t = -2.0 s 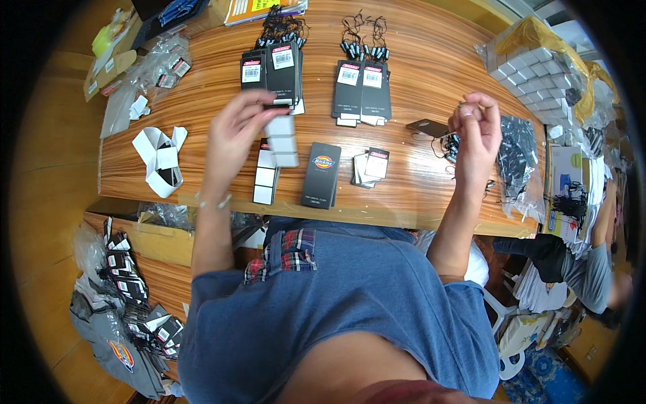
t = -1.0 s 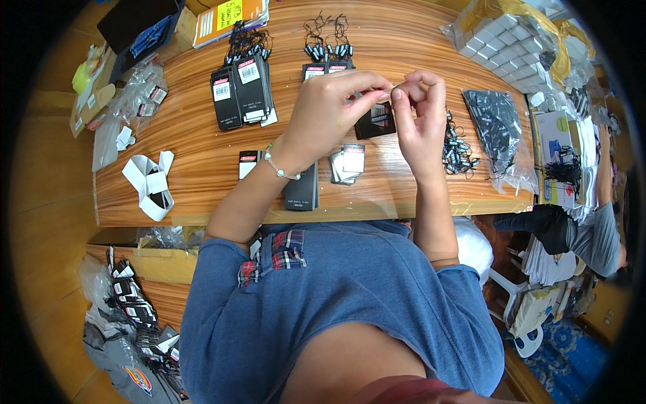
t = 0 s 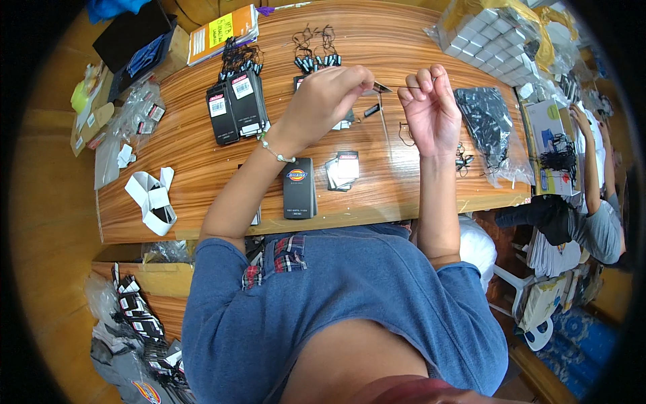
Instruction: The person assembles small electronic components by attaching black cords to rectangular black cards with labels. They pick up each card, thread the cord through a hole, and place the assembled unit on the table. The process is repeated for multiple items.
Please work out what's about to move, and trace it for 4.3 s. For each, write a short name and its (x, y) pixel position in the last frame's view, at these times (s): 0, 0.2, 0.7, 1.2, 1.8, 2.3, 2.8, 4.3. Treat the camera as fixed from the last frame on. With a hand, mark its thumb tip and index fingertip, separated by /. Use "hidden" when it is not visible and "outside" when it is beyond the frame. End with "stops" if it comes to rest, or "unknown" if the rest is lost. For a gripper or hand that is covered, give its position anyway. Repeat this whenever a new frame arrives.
long tag with white panels: (369, 85) (347, 123) (368, 127) (347, 101) (333, 94) (349, 106) (366, 119) (355, 138)
black tag with barcode label and cord: (384, 116) (384, 92) (385, 87) (366, 88) (338, 91) (359, 97) (369, 116) (357, 133)
left hand: (363, 92)/(369, 85) (363, 102)/(374, 88) (370, 100)/(375, 92) (342, 74)/(350, 66) (343, 75)/(356, 64) (361, 98)/(367, 82) (360, 98)/(367, 84) (366, 94)/(372, 87)
right hand: (446, 77)/(440, 74) (449, 75)/(447, 73) (457, 74)/(455, 74) (398, 74)/(396, 73) (385, 86)/(385, 77) (376, 94)/(387, 79) (380, 98)/(390, 81) (375, 92)/(365, 85)

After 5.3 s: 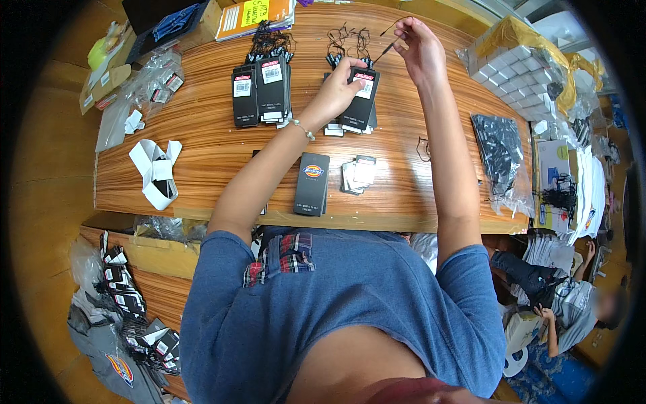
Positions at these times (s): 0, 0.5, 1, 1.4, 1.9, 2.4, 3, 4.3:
black logo card: (311, 184) (311, 184) (311, 184) (311, 184) (312, 182) (342, 186) (361, 178) (398, 181)
small barcode tag: (364, 170) (364, 170) (364, 170) (364, 170) (365, 169) (344, 175) (360, 165) (403, 166)
black cord with plastic seal: hidden hidden hidden hidden hidden hidden (456, 160) (419, 140)
left hand: (367, 83)/(366, 69) (363, 87)/(357, 67) (253, 155)/(248, 135) (302, 173)/(299, 136) (309, 178)/(307, 149) (331, 173)/(336, 153) (355, 165)/(355, 147) (396, 159)/(401, 151)
right hand: (415, 22)/(406, 21) (370, 15)/(365, 19) (367, 21)/(367, 27) (374, 99)/(372, 96) (368, 172)/(370, 155) (350, 174)/(358, 151) (458, 151)/(459, 150) (480, 143)/(483, 119)

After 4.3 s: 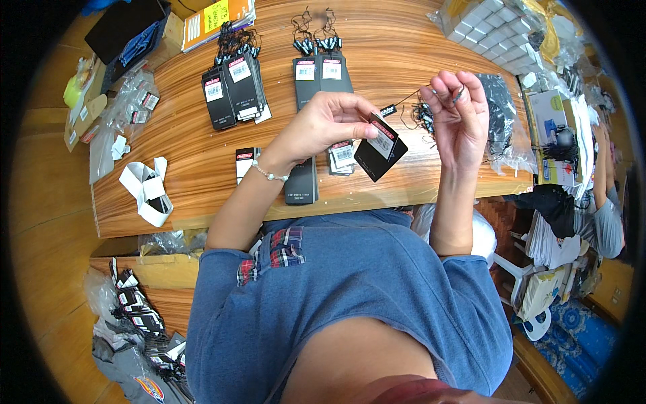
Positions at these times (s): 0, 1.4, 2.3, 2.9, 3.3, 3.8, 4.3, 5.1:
black logo card: (381, 154) (368, 87) (362, 90) (356, 81) (372, 104) (377, 110) (383, 116) (369, 114)
small barcode tag: (382, 136) (373, 76) (380, 86) (352, 74) (372, 99) hidden hidden hidden
black cord with plastic seal: (396, 106) (382, 93) (382, 97) (378, 119) (388, 100) (442, 70) (397, 95) (380, 87)
long tag with white panels: (244, 166) (244, 166) (244, 166) (244, 166) (244, 166) (242, 182) (265, 125) (332, 96)
left hand: (375, 131)/(380, 121) (364, 85)/(364, 79) (366, 96)/(371, 85) (369, 102)/(379, 94) (370, 110)/(377, 83) (246, 175)/(243, 145) (271, 111)/(264, 94) (350, 89)/(351, 70)
right hand: (463, 98)/(460, 72) (380, 88)/(382, 87) (380, 94)/(387, 86) (392, 96)/(389, 95) (464, 56)/(453, 54) (452, 65)/(454, 54) (401, 73)/(405, 65) (369, 82)/(382, 71)

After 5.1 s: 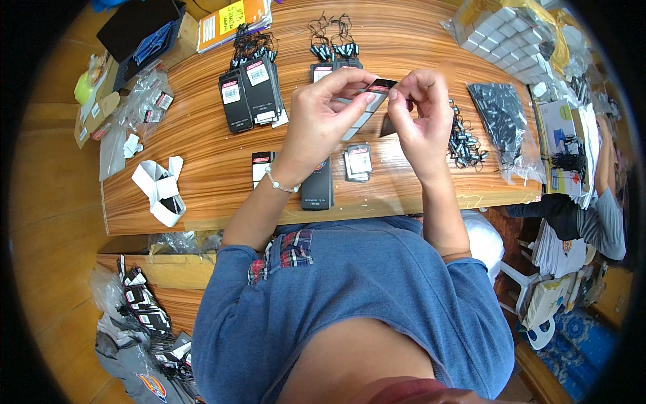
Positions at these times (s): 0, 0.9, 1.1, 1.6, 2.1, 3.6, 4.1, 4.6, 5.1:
black logo card: (391, 124) (388, 105) (390, 101) (393, 96) (369, 98) (374, 130) (360, 104) (349, 112) (373, 107)
small barcode tag: hidden (387, 102) (387, 98) hidden hidden hidden hidden (365, 104) (374, 93)
black cord with plastic seal: (401, 97) (407, 84) (404, 82) (385, 96) (394, 79) (382, 100) (382, 80) (377, 50) (401, 44)
long tag with white panels: (364, 108) (369, 89) (374, 84) (369, 101) (365, 101) hidden hidden (324, 112) (365, 136)
left hand: (372, 98)/(374, 79) (369, 91)/(377, 86) (364, 91)/(369, 87) (390, 106)/(383, 92) (367, 81)/(386, 73) (378, 105)/(384, 93) (380, 88)/(385, 78) (371, 52)/(375, 34) (374, 87)/(375, 64)
right hand: (390, 92)/(403, 82) (470, 66)/(462, 64) (472, 65)/(464, 63) (471, 65)/(463, 59) (428, 75)/(423, 70) (396, 110)/(395, 100) (401, 94)/(396, 75) (380, 63)/(370, 65) (395, 52)/(382, 53)

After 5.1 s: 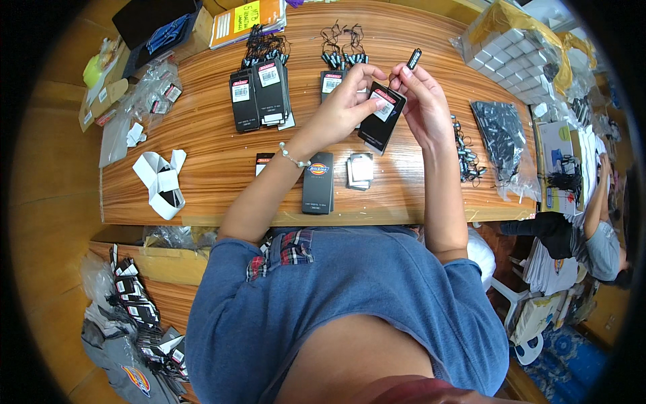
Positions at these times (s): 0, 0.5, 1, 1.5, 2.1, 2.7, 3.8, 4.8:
black logo card: (381, 117) (330, 92) (329, 97) (329, 98) (333, 99) (334, 98) stops
small barcode tag: (383, 104) (328, 78) (330, 83) stops
black cord with plastic seal: (413, 60) (344, 40) (335, 52) (334, 54) (336, 54) hidden hidden hidden
left hand: (383, 98)/(386, 76) (331, 76)/(332, 63) (330, 88)/(326, 66) (326, 102)/(319, 84) (331, 106)/(330, 87) (341, 102)/(331, 72) (344, 98)/(330, 64) (342, 99)/(326, 67)
right hand: (406, 66)/(393, 67) outside/(352, 8) (334, 16)/(330, 24) (334, 19)/(332, 27) (333, 19)/(332, 26) (360, 90)/(380, 74) (355, 87)/(369, 66) (351, 84)/(363, 64)

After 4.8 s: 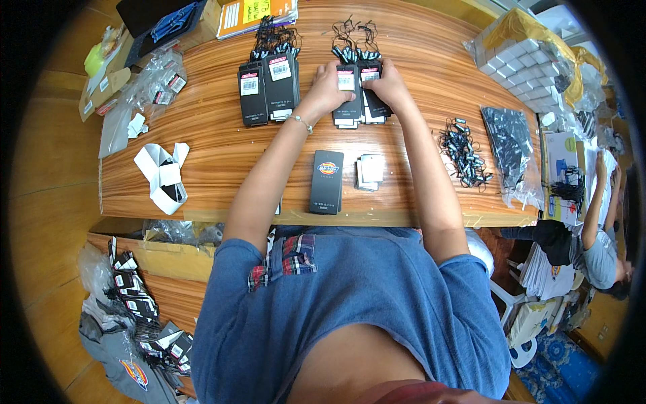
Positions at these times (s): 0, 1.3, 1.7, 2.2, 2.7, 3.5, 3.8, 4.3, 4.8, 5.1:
left hand: (352, 97)/(337, 63) (360, 103)/(344, 66) (359, 102)/(342, 64) (358, 89)/(349, 74) (362, 88)/(354, 75) (353, 99)/(338, 69) (363, 75)/(356, 60) (370, 69)/(361, 67) (353, 78)/(345, 60) (354, 105)/(346, 80)
right hand: (362, 82)/(374, 62) (370, 85)/(377, 63) (366, 86)/(380, 63) (371, 87)/(386, 73) (374, 94)/(390, 77) (372, 93)/(387, 73) (380, 120)/(384, 111) (382, 143)/(378, 136) (391, 114)/(393, 110) (384, 104)/(395, 87)

